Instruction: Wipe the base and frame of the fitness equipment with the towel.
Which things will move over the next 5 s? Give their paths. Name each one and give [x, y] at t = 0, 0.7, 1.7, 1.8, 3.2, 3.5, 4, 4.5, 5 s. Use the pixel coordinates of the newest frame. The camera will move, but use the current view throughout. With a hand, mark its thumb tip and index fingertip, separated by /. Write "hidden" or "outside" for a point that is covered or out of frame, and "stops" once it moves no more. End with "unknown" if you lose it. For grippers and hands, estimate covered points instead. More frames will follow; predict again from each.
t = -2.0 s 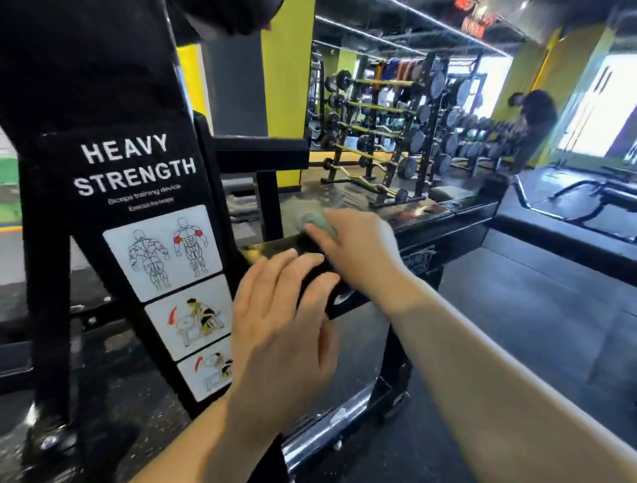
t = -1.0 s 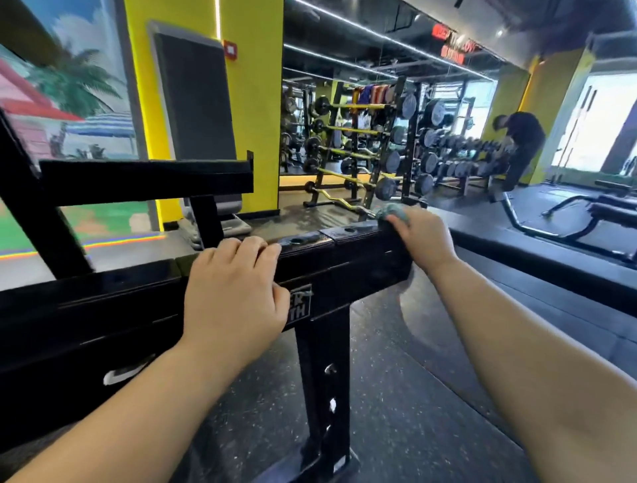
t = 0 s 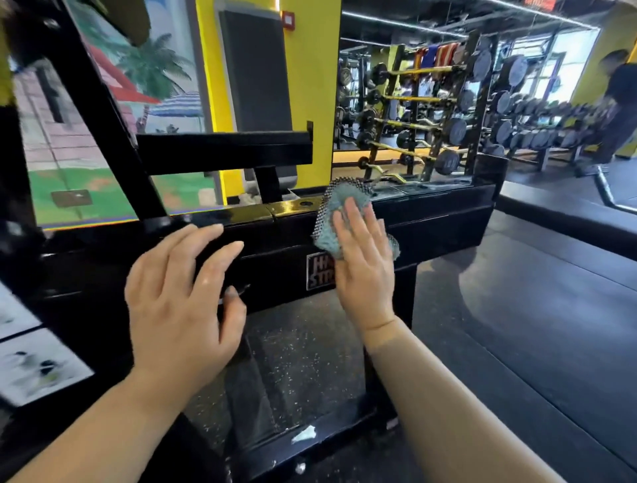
blue-green towel: [346, 217] [288, 220] [228, 302] [227, 273] [156, 291] [113, 298] [334, 289] [400, 230] [461, 210]
left hand: [226, 280]/[228, 240] [147, 340]/[141, 290] [161, 344]/[182, 295] [151, 341]/[166, 299] [48, 376]/[25, 322] [60, 351]/[79, 318] [285, 286]/[290, 269] [387, 277]/[386, 253] [386, 278]/[385, 245]
right hand: [343, 240]/[345, 205] [281, 246]/[294, 199] [216, 289]/[212, 273] [237, 266]/[235, 248] [157, 320]/[136, 281] [74, 336]/[62, 279] [273, 287]/[275, 249] [389, 250]/[406, 216] [447, 226]/[461, 201]

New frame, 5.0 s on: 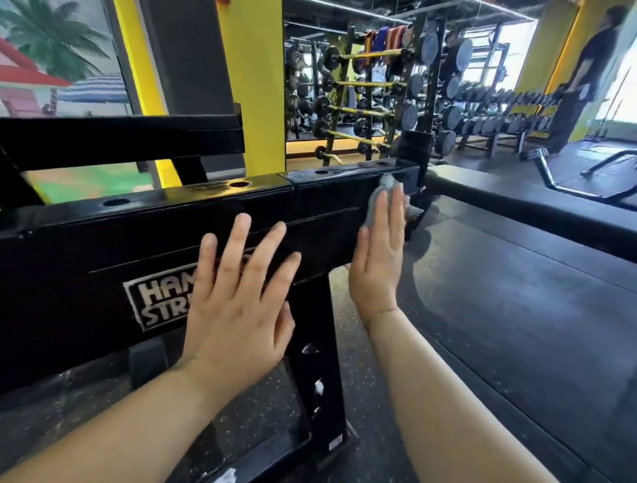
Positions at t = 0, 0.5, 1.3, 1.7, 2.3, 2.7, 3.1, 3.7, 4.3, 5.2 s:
blue-green towel: [382, 199] [418, 203] [333, 309] [325, 320] [317, 320] [304, 333] [306, 370] [295, 310] [313, 302] [316, 397]
left hand: [281, 296]/[283, 251] [289, 316]/[299, 270] [274, 360]/[267, 304] [274, 354]/[287, 305] [263, 344]/[280, 319] [265, 348]/[279, 318] [256, 352]/[278, 324] [266, 347]/[283, 333] [255, 341]/[275, 315] [272, 384]/[292, 359]
right hand: [367, 220]/[383, 188] [400, 212]/[427, 193] [323, 326]/[344, 291] [303, 329]/[333, 305] [301, 334]/[331, 313] [286, 349]/[316, 325] [297, 373]/[322, 349] [282, 322]/[311, 292] [308, 302]/[337, 275] [330, 384]/[351, 382]

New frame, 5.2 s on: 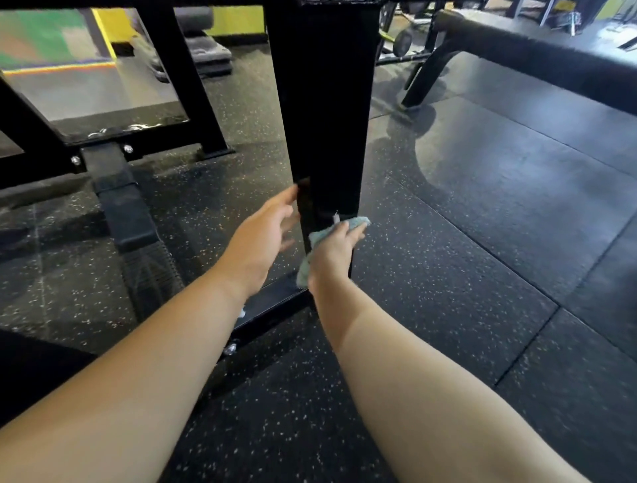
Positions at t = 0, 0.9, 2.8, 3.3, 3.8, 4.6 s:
blue-green towel: [326, 237] [336, 223] hidden [329, 283] [349, 189] [344, 241]
left hand: [284, 205]/[307, 178] [297, 211]/[302, 187] [303, 248]/[310, 223] [305, 258]/[312, 237] [288, 206]/[309, 192] [278, 204]/[302, 182]
right hand: [345, 222]/[365, 224] [350, 209]/[364, 213] unknown

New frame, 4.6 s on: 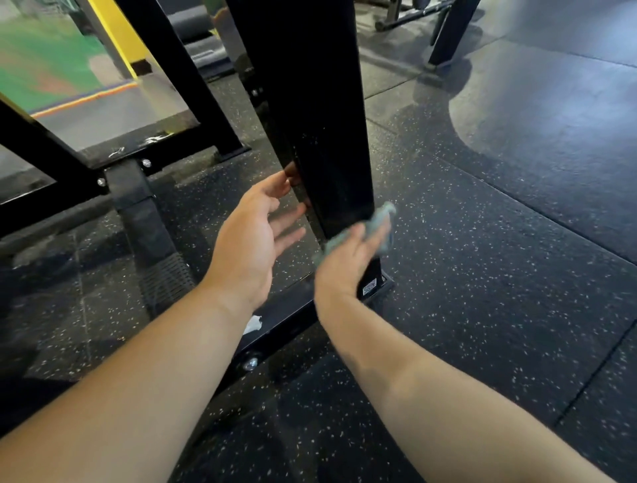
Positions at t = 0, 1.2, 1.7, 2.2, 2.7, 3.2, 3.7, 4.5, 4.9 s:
blue-green towel: [362, 233] [285, 267] [273, 238] [225, 176] [270, 149] [261, 85] [253, 70] [336, 266] [336, 264]
left hand: [268, 202]/[293, 170] [272, 190]/[284, 186] [236, 212]/[237, 203] [218, 173]/[210, 149] [294, 140]/[242, 116] [278, 57]/[223, 42] [276, 63]/[207, 42] [324, 246]/[339, 251] [315, 237]/[334, 229]
right hand: [362, 222]/[391, 207] [294, 218]/[294, 207] [296, 241]/[291, 214] [327, 157]/[310, 160] [347, 69]/[330, 97] [355, 80]/[341, 82] [355, 86]/[347, 86] [377, 178]/[353, 170] [377, 188]/[360, 177]

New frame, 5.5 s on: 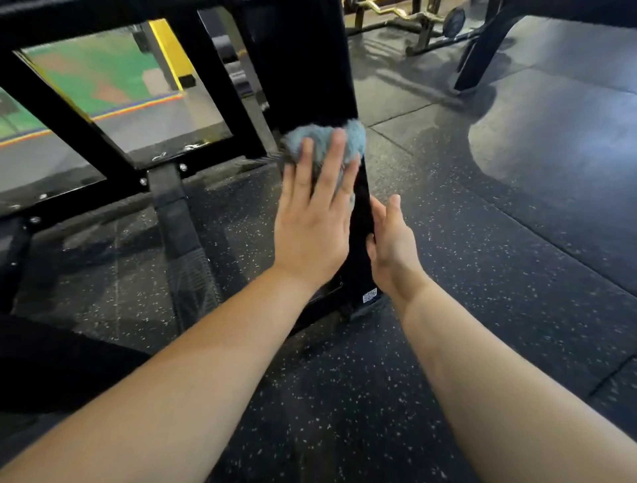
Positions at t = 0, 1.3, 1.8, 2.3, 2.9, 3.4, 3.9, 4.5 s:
blue-green towel: [323, 147] [310, 72] [310, 61] [368, 217] [354, 279] [374, 291] [336, 294] [302, 284]
left hand: [343, 192]/[344, 142] [252, 137]/[266, 73] [258, 111]/[272, 71] [275, 159]/[291, 136] [295, 226]/[313, 201] [311, 245]/[322, 217] [300, 251]/[308, 226] [194, 358]/[187, 330]
right hand: [388, 196]/[358, 194] [292, 40]/[372, 26] [338, 18]/[380, 2] [372, 213]/[391, 206] [364, 283]/[379, 278] [375, 285]/[378, 288] [344, 287]/[355, 282] [298, 283]/[309, 263]

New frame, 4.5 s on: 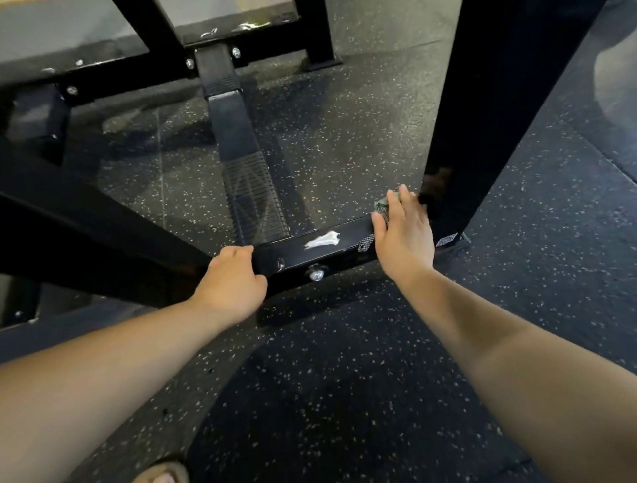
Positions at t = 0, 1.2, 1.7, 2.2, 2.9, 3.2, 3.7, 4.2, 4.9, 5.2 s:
blue-green towel: [382, 213] [300, 245] [320, 246] [369, 227] [327, 242] [379, 227] [321, 238] [314, 244] [236, 271] [284, 242]
left hand: [260, 272]/[250, 241] [281, 277]/[276, 239] [278, 287]/[273, 244] [282, 280]/[275, 241] [301, 268]/[292, 236] [291, 264]/[289, 232] [307, 264]/[301, 247] [303, 269]/[304, 263] [195, 305]/[195, 306] [194, 318]/[185, 299]
right hand: [380, 212]/[393, 190] [294, 268]/[294, 250] [331, 248]/[318, 225] [368, 231]/[366, 211] [328, 253]/[326, 224] [381, 230]/[376, 220] [361, 218]/[341, 209] [330, 223]/[316, 208] [226, 273]/[226, 250] [273, 247]/[280, 225]

